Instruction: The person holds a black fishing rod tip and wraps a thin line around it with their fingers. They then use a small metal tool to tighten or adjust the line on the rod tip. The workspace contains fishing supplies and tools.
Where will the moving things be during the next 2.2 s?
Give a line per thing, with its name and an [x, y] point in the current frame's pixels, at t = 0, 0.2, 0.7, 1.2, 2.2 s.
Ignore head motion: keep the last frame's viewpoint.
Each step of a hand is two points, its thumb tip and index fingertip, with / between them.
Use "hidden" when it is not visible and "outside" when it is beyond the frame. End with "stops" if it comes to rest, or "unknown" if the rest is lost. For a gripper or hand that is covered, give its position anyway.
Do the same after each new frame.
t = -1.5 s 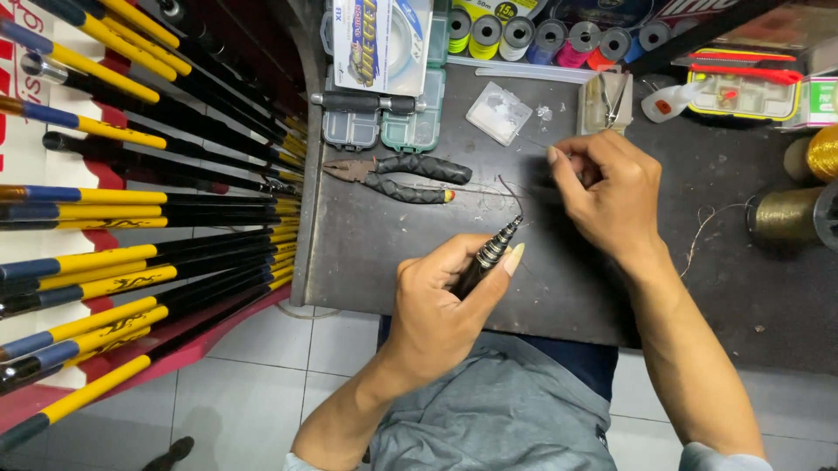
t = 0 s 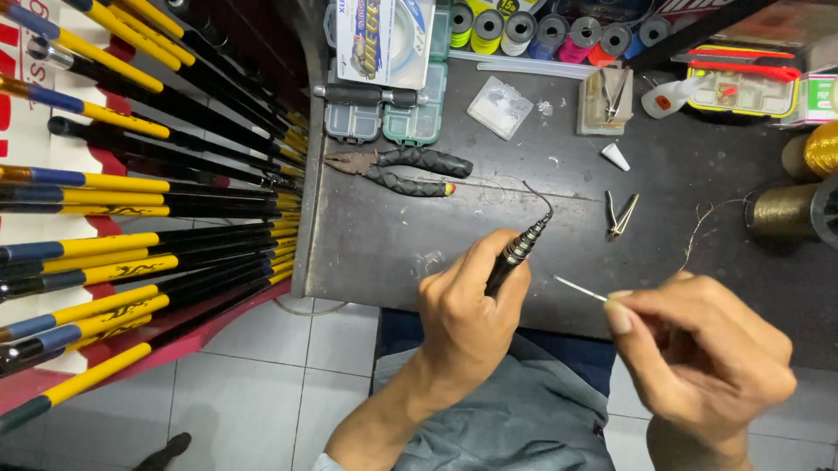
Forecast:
black telescopic fishing rod: [516, 251] [526, 253] [532, 255] [532, 256] [492, 235]
thin metal needle tool: [584, 290] [568, 299] [556, 288] [562, 286] [537, 136]
left hand: [507, 252]/[516, 241] [507, 253]/[521, 243] [518, 256]/[524, 244] [521, 258]/[526, 244] [485, 231]/[491, 222]
right hand: [612, 290]/[625, 297] [596, 306]/[607, 312] [584, 296]/[594, 303] [590, 295]/[601, 306] [554, 142]/[554, 148]

